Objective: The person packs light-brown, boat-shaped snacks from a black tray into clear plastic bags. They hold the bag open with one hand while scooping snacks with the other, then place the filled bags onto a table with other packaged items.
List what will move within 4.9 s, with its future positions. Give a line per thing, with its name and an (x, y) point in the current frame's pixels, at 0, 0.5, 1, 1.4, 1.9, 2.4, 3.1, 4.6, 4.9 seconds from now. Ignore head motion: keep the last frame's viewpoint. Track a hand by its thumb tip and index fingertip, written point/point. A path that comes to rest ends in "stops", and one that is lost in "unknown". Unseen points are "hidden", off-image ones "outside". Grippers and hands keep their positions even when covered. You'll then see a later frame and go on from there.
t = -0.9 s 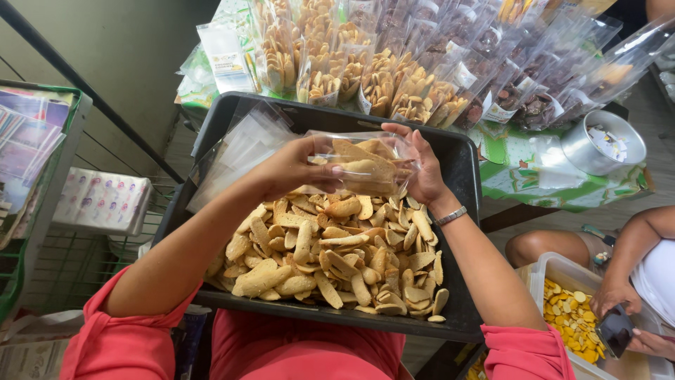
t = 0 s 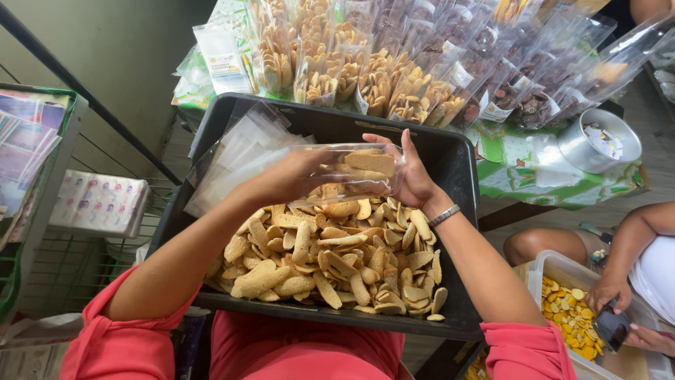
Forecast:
clear labeled plastic bag of snacks: (356, 172) (353, 173) (356, 169) (361, 172) (355, 168) (353, 168) (344, 165) (404, 119) (402, 117)
left hand: (341, 180)/(344, 159) (349, 205)/(350, 149) (340, 162)/(347, 152) (346, 170)/(350, 162) (329, 148)/(336, 147) (339, 167)/(353, 152) (328, 166)/(335, 159) (364, 212)/(357, 197) (366, 188)/(356, 169)
right hand: (408, 131)/(364, 138) (409, 132)/(353, 149) (388, 143)/(360, 144) (402, 131)/(366, 142) (401, 131)/(366, 139) (401, 133)/(361, 143) (374, 159)/(359, 142) (445, 122)/(416, 121) (442, 121)/(415, 120)

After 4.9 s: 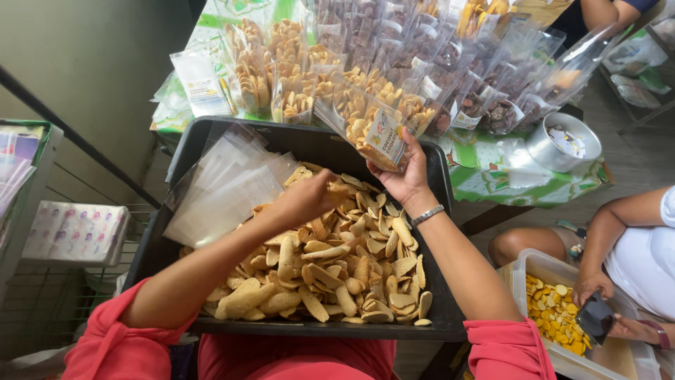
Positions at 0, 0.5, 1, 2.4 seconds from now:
clear labeled plastic bag of snacks: (371, 129) (353, 142) (340, 174) (370, 137)
handful of light-brown snacks: (337, 191) (302, 126) (328, 162) hidden
left hand: (343, 199)/(332, 181) (280, 131)/(290, 114) (325, 167)/(328, 157) (325, 288)/(355, 251)
right hand: (409, 130)/(384, 130) (400, 133)/(370, 135) (371, 160)/(352, 139) (418, 126)/(385, 125)

